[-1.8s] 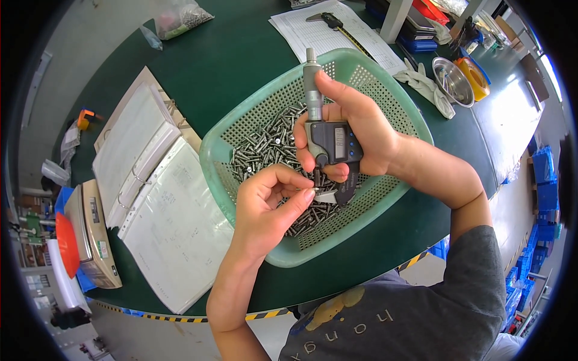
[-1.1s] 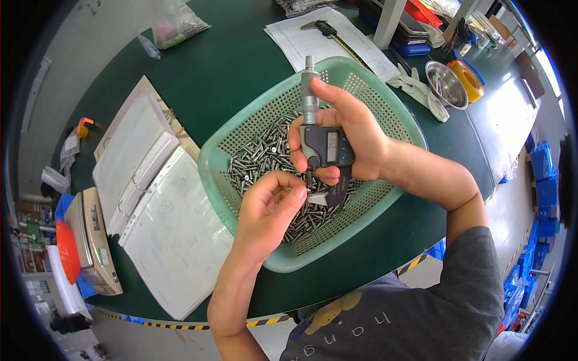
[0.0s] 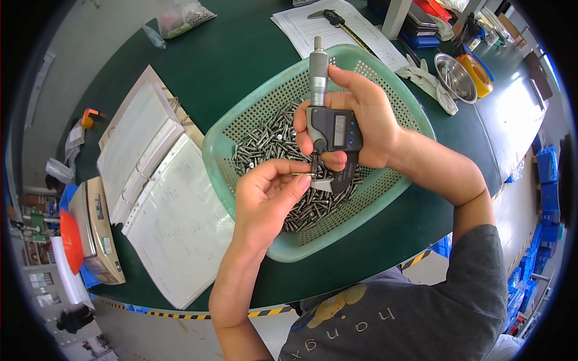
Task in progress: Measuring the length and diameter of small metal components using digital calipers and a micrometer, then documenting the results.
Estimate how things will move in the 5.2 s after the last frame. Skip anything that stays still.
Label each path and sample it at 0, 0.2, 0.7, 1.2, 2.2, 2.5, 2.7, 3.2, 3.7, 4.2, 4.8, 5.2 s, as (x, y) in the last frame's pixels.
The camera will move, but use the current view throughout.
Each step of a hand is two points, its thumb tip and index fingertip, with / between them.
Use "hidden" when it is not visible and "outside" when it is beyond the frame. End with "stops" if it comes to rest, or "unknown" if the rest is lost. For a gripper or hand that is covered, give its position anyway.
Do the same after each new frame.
gray digital micrometer: (333, 129) (334, 130) (331, 130) (330, 128) (349, 114) (356, 113) (339, 120) (338, 128) (336, 131) (339, 125) (346, 118) (340, 122)
small metal pin: hidden hidden hidden hidden hidden hidden (312, 164) (308, 173) (306, 175) (307, 164) stops
left hand: (307, 177)/(306, 167) (308, 178)/(307, 168) (302, 174)/(302, 163) (293, 169)/(293, 160) (323, 177)/(320, 173) (317, 167)/(315, 157) (306, 170)/(311, 157) (306, 175)/(304, 168) (305, 180)/(302, 168) (319, 167)/(315, 163) (318, 157)/(314, 166) (307, 164)/(309, 162)
right hand: (331, 68)/(302, 125) (329, 63)/(304, 129) (325, 63)/(302, 132) (328, 61)/(301, 127) (356, 51)/(320, 95) (357, 52)/(323, 97) (347, 58)/(312, 106) (338, 65)/(307, 120) (335, 59)/(304, 128) (345, 56)/(315, 114) (345, 51)/(315, 108) (340, 63)/(307, 112)

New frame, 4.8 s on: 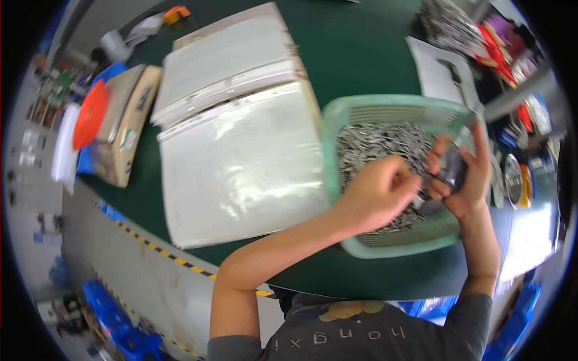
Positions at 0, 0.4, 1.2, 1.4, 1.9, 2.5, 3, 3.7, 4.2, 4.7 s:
gray digital micrometer: (454, 168) (450, 168) (446, 168) (450, 158) (501, 210) (488, 193) (482, 216) stops
green plastic basket of metal pins: (406, 167) (406, 167) (406, 167) (406, 167) (406, 167) (414, 157) (374, 102) stops
stack of green paper tags: hidden hidden hidden hidden hidden (530, 115) (530, 115) (519, 98) (521, 111) (524, 112)
left hand: (415, 183)/(405, 187) (410, 184)/(409, 183) (402, 184)/(398, 181) (385, 164)/(381, 148) (443, 187)/(414, 203) (394, 222)/(404, 192) (358, 158)/(356, 139) (396, 220)/(389, 214) (394, 216)/(391, 212) (395, 214)/(392, 211)
right hand: (477, 121)/(441, 147) (467, 126)/(434, 146) (468, 122)/(426, 149) (473, 119)/(433, 129) (508, 173)/(505, 182) (493, 191)/(492, 200) (507, 202)/(509, 205) (516, 103)/(516, 101) (521, 119)/(521, 118) (521, 116)/(522, 119)

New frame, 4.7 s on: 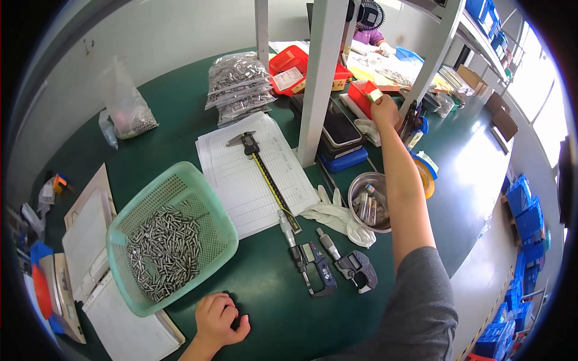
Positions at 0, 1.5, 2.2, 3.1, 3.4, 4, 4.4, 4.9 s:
stack of green paper tags: (375, 95) (248, 296) (261, 296) (258, 291) (266, 296) (382, 89) (383, 104) hidden
green paper tag: hidden (280, 266) (252, 299) hidden hidden (289, 308) stops
black pen: (326, 173) (326, 173) (326, 173) (326, 173) (326, 173) (326, 173) (326, 173) (342, 153)
left hand: (243, 317)/(232, 318) (249, 287)/(265, 276) (242, 294)/(258, 291) (239, 291)/(257, 283) (249, 299)/(263, 288) (290, 321)/(287, 310) (295, 322)/(293, 308) (285, 321)/(287, 313)
right hand: (375, 102)/(378, 103) (300, 256)/(305, 253) (334, 338)/(312, 325) (283, 322)/(276, 318) (283, 302)/(276, 280) (390, 96)/(386, 97) (381, 119)/(372, 119) (334, 179)/(342, 173)

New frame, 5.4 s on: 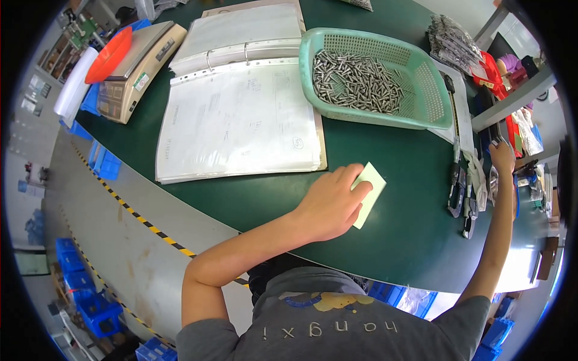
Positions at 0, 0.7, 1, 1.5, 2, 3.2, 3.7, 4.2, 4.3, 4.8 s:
green paper tag: (368, 191) (350, 214) (331, 225) (311, 258) (364, 224) (359, 185) (367, 188) stops
black pen: (501, 142) (513, 192) (350, 237) (415, 165) hidden (399, 165) (394, 165) stops
left hand: (356, 203)/(368, 187) (338, 223)/(345, 203) (313, 247)/(320, 231) (298, 266)/(306, 245) (345, 234)/(349, 222) (355, 232)/(359, 215) (351, 231)/(358, 217) unknown
right hand: (492, 145)/(497, 150) (492, 182)/(486, 192) (367, 214)/(360, 201) (406, 165)/(381, 168) (434, 185)/(417, 181) (368, 178)/(376, 176) (366, 183)/(381, 185) stops

